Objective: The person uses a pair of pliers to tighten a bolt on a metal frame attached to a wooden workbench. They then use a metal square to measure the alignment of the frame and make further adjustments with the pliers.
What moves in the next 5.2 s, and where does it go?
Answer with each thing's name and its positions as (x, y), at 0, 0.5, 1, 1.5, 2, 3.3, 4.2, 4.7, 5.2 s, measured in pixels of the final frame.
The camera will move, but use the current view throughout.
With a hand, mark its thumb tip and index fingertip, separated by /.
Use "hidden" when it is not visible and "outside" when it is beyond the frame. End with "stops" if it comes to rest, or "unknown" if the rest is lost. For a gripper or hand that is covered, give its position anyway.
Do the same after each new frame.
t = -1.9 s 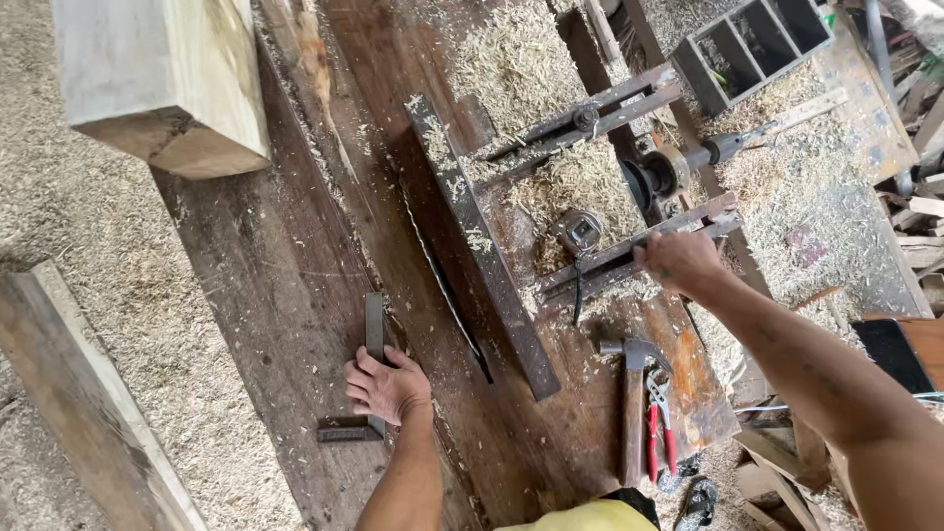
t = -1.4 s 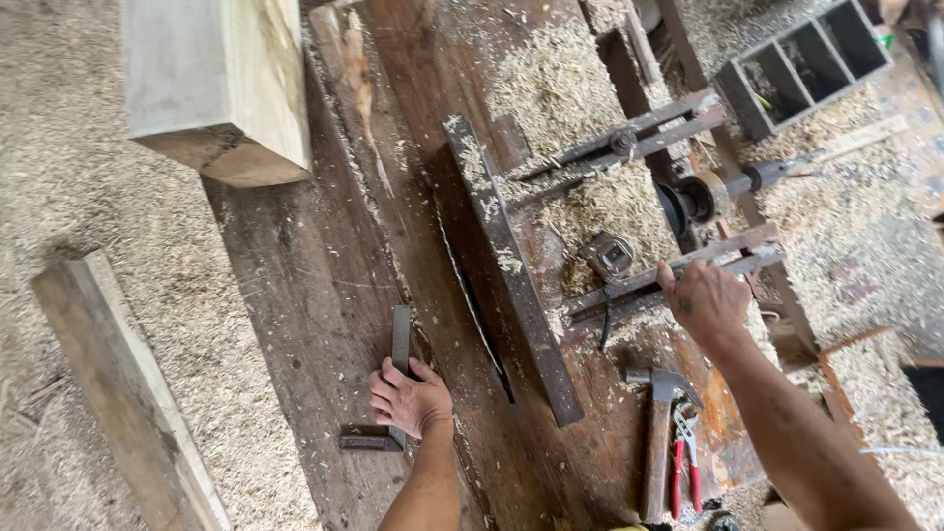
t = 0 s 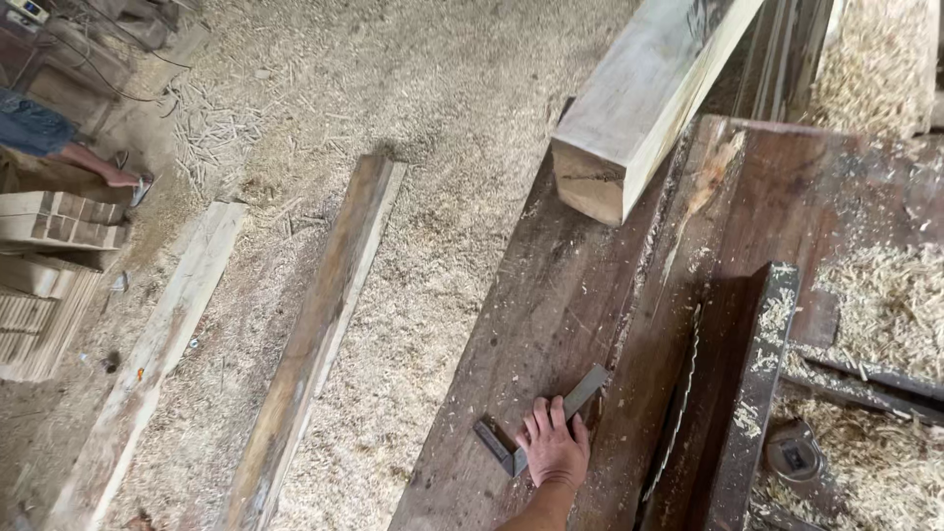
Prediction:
left hand: (576, 420)/(555, 397) (579, 419)/(557, 397) (580, 418)/(557, 395) (562, 427)/(537, 404) (566, 436)/(539, 407) (559, 430)/(532, 401) (554, 434)/(529, 405) stops

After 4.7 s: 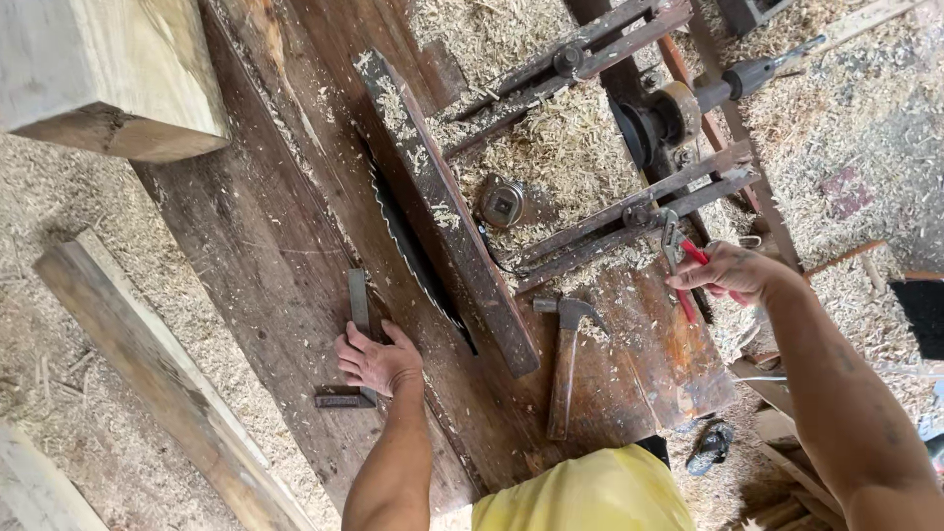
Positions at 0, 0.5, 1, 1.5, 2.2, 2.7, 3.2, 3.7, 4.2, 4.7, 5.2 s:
red-handled pliers: (687, 260) (673, 250) (637, 254) (633, 252) (631, 96) (605, 84) (609, 92) (551, 92) (595, 89) (601, 89) (559, 96)
right hand: (674, 281)/(670, 285) (662, 269)/(663, 276) (625, 268)/(615, 286) (618, 266)/(613, 276) (626, 118)/(637, 140) (613, 128)/(605, 128) (613, 119)/(617, 151) (545, 108)/(539, 127) (589, 111)/(590, 131) (597, 109)/(605, 141) (551, 99)/(548, 121)

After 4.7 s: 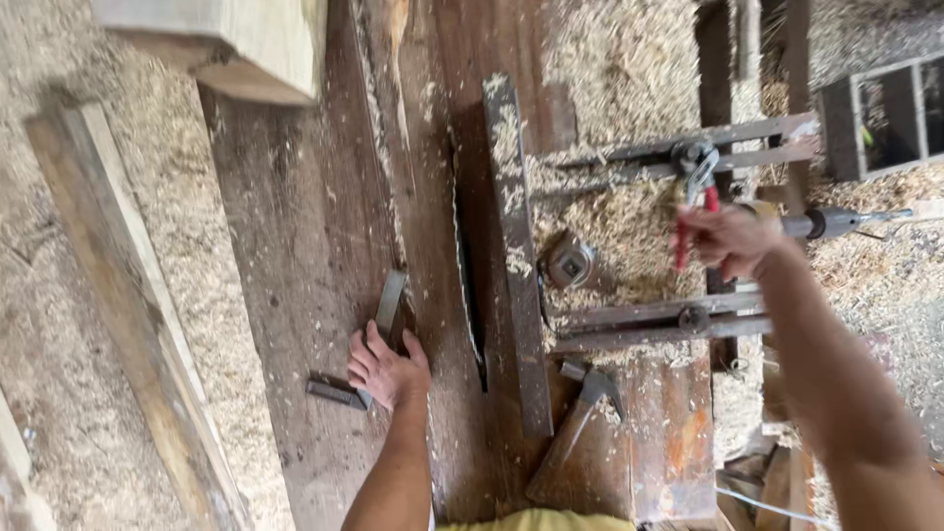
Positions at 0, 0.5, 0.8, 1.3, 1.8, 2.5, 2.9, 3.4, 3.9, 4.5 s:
red-handled pliers: (696, 195) (654, 187) (707, 195) (655, 162) (712, 371) (711, 348) (677, 347) (709, 236) (678, 199) (667, 186)
right hand: (678, 205)/(673, 236) (638, 179)/(627, 198) (690, 208)/(695, 236) (652, 126)/(644, 148) (696, 374)/(679, 388) (692, 362)/(696, 376) (661, 356)/(662, 366) (697, 242)/(683, 255) (661, 214)/(661, 228) (635, 198)/(637, 206)

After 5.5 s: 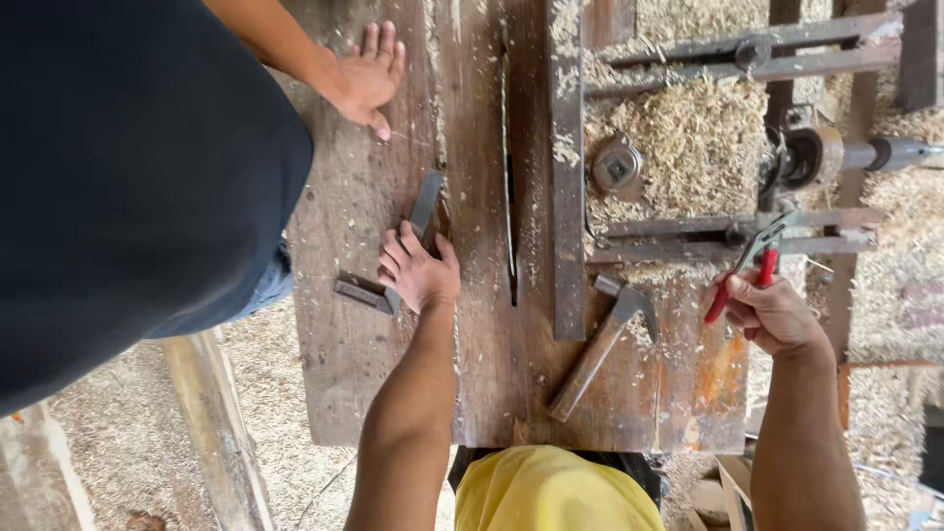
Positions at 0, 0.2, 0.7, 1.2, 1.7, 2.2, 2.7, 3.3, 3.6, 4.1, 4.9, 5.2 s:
red-handled pliers: (751, 260) (762, 287) (744, 282) (730, 281) (733, 281) (773, 106) (777, 102) (768, 127) (755, 287) (777, 293) (761, 283) (754, 300)
left hand: (440, 237)/(403, 222) (440, 239)/(403, 223) (438, 239)/(401, 222) (437, 239)/(400, 224) (436, 244)/(399, 228) (435, 254)/(397, 237) (434, 257)/(398, 241) (435, 254)/(399, 238) (439, 245)/(403, 231) (436, 247)/(400, 234) (442, 241)/(404, 226) (440, 238)/(412, 232)
right hand: (731, 279)/(723, 286) (742, 307)/(737, 316) (718, 301)/(720, 313) (704, 296)/(701, 303) (704, 292)/(692, 298) (746, 146)/(742, 162) (756, 148)/(760, 159) (741, 167)/(729, 180) (734, 303)/(716, 316) (757, 316)/(746, 328) (740, 303)/(744, 316) (711, 308)/(709, 315)

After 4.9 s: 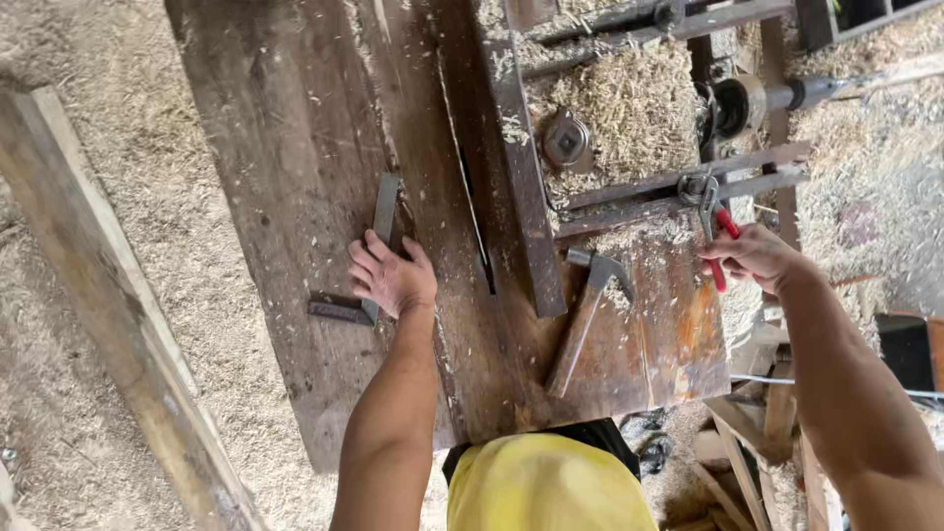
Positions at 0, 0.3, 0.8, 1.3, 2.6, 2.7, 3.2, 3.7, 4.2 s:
red-handled pliers: (714, 224) (711, 241) (648, 347) (621, 363) stops
metal try square: (376, 251) (381, 255) (386, 285) (557, 393) (635, 293) stops
handful of wood shavings: hidden hidden hidden hidden (616, 105) (617, 105) (617, 77) hidden hidden
left hand: (407, 241)/(366, 233) (405, 238)/(375, 237) (409, 258)/(381, 251) (572, 405)/(571, 385) (678, 117)/(655, 43) (676, 117)/(660, 52) (652, 73)/(643, 71) (213, 314)/(209, 329) (568, 164)/(563, 131)
right hand: (699, 249)/(704, 260) (674, 258)/(673, 265) (629, 350)/(641, 330) (604, 339)/(608, 316) (675, 308)/(672, 314) (677, 308)/(675, 313) (676, 305)/(676, 312) (685, 285)/(684, 297) (689, 291)/(686, 305)

